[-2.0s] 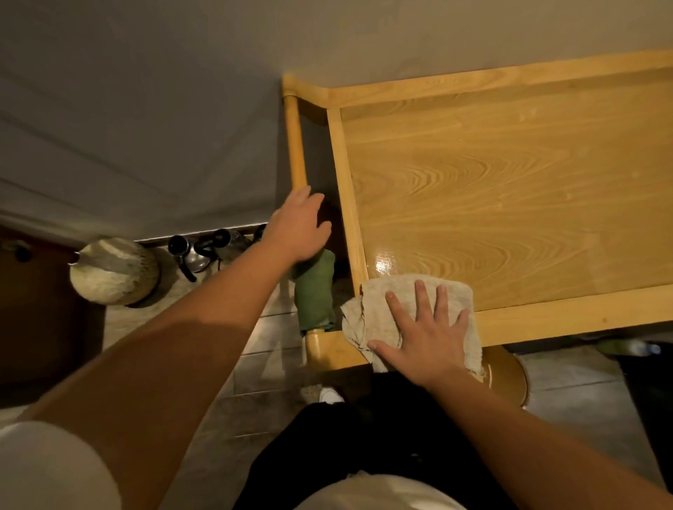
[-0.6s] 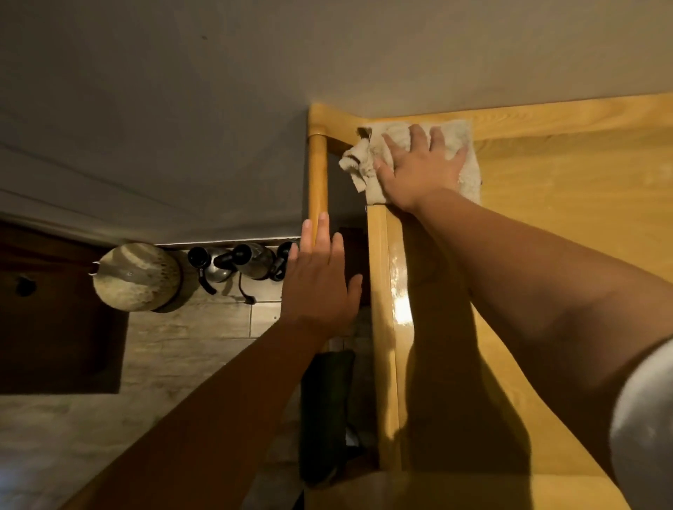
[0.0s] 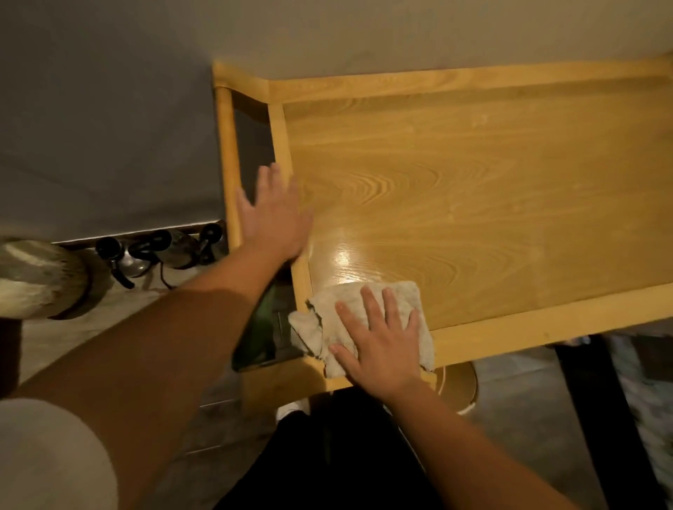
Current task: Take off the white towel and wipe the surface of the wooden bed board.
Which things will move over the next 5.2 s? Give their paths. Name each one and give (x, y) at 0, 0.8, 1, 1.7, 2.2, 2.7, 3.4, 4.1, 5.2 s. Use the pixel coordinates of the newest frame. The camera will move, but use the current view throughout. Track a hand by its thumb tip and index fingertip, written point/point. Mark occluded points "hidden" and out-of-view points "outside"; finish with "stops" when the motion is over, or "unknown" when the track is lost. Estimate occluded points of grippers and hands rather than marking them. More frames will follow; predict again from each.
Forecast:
white towel: (365, 326) (380, 139) (367, 99) (441, 286) (473, 286) (424, 118) (441, 173) (496, 284) (467, 91)
left hand: (309, 205)/(290, 175) (344, 236)/(330, 197) (345, 237)/(331, 197) (350, 221)/(335, 196) (412, 218)/(387, 186) (413, 225)/(385, 188) (405, 220)/(385, 192) (472, 211)/(457, 182) (466, 196)/(445, 166)
right hand: (333, 342)/(341, 306) (356, 136)/(359, 116) (346, 96)/(353, 77) (427, 295)/(418, 267) (438, 292)/(451, 256) (394, 119)/(402, 95) (416, 181)/(419, 156) (464, 286)/(475, 256) (450, 88)/(455, 70)

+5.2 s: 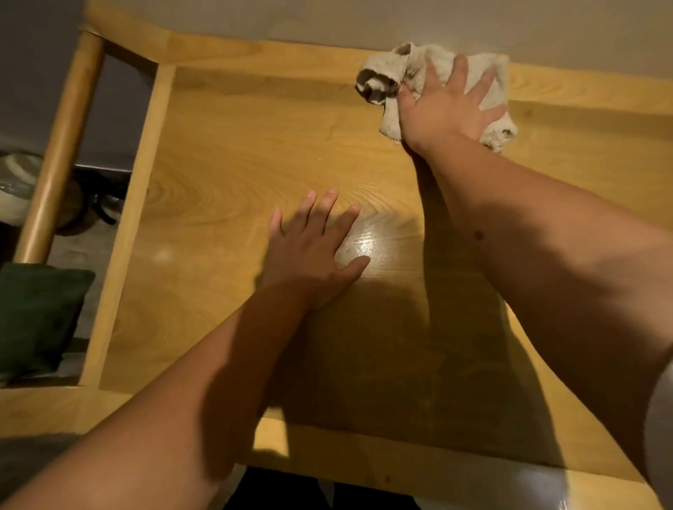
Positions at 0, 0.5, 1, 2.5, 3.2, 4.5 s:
white towel: (439, 97) (432, 154) (454, 375) (527, 198) (524, 155) (645, 349)
left hand: (366, 251)/(354, 200) (377, 230)/(359, 184) (421, 273)/(399, 223) (475, 301)/(459, 251) (475, 302)/(464, 254) (574, 329)/(564, 274)
right hand: (404, 88)/(431, 61) (395, 155)/(418, 124) (407, 387)/(430, 349) (492, 198)/(508, 161) (493, 156)/(511, 123) (604, 348)/(614, 304)

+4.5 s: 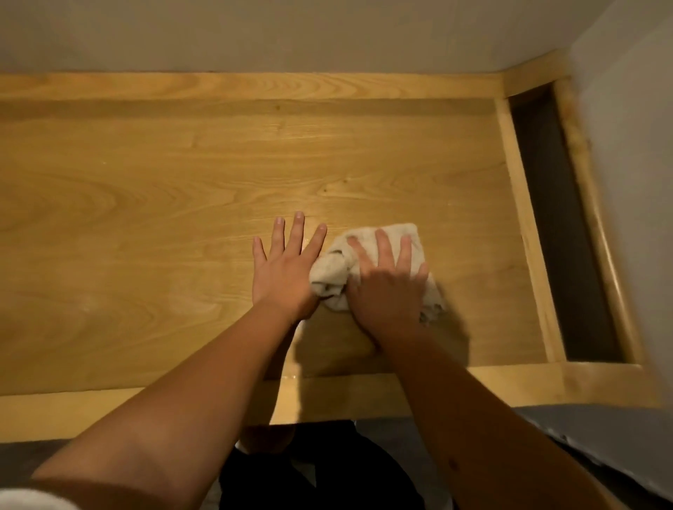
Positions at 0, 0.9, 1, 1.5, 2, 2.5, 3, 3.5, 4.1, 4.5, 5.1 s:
white towel: (377, 270) (350, 119) (350, 139) (386, 276) (424, 341) (435, 193) (421, 109) (445, 191) (461, 341) (484, 321) (478, 147)
left hand: (327, 266)/(319, 226) (327, 262)/(317, 227) (327, 261)/(318, 228) (321, 260)/(316, 227) (400, 254)/(381, 215) (394, 248)/(380, 214) (390, 254)/(377, 219) (392, 251)/(381, 215) (391, 254)/(378, 218) (443, 229)/(422, 193) (438, 229)/(419, 193)
right hand: (348, 275)/(355, 241) (322, 116)/(339, 94) (322, 141)/(337, 117) (354, 288)/(370, 261) (394, 352)/(417, 319) (408, 193)/(426, 164) (394, 105)/(412, 81) (417, 195)/(432, 167) (423, 351)/(446, 315) (456, 324)/(478, 288) (457, 149)/(469, 122)

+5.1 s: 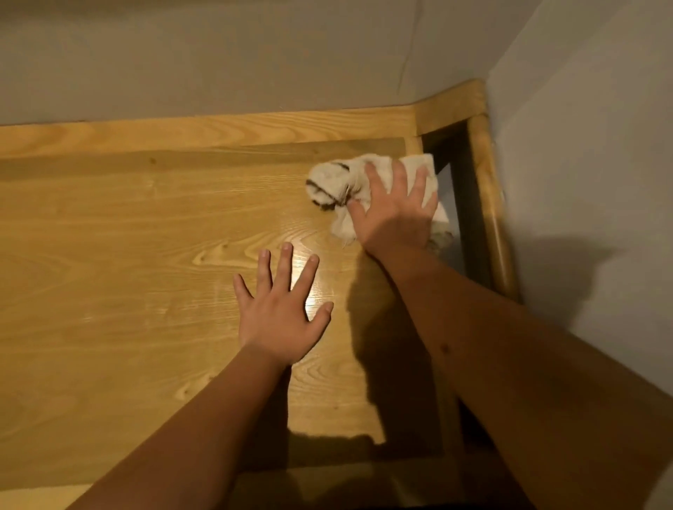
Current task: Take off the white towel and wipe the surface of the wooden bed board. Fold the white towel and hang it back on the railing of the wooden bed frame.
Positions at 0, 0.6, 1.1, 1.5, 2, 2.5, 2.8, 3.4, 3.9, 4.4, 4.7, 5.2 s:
white towel: (381, 199) (375, 154) (380, 319) (358, 444) (363, 448) outside (324, 475) (284, 495) outside outside outside outside
left hand: (328, 300)/(311, 255) (327, 302)/(312, 257) (313, 296)/(300, 254) (314, 359)/(313, 330) (323, 451)/(315, 401) outside (265, 466)/(256, 421) (222, 495)/(213, 501) outside outside outside outside
right hand: (354, 203)/(372, 169) (349, 160)/(367, 131) (348, 336)/(368, 296) (324, 470)/(347, 416) (389, 420)/(405, 379) outside (367, 459)/(374, 412) (322, 457)/(312, 429) outside outside outside outside

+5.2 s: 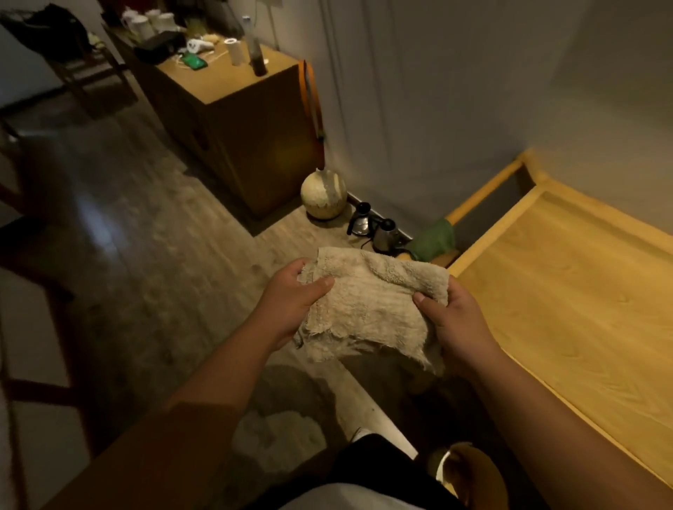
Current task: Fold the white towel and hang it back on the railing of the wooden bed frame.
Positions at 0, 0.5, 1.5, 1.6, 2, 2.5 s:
white towel: (372, 306) (410, 234) (477, 180) (478, 185) (475, 204) (481, 191)
left hand: (332, 281)/(333, 265) (385, 206)/(388, 197) (460, 155)/(466, 148) (461, 159)/(466, 155) (465, 181)/(465, 180) (476, 192)/(475, 189)
right hand: (414, 294)/(414, 273) (451, 237)/(456, 222) (514, 184)/(518, 175) (512, 188)/(517, 182) (507, 204)/(521, 205) (473, 188)/(493, 196)

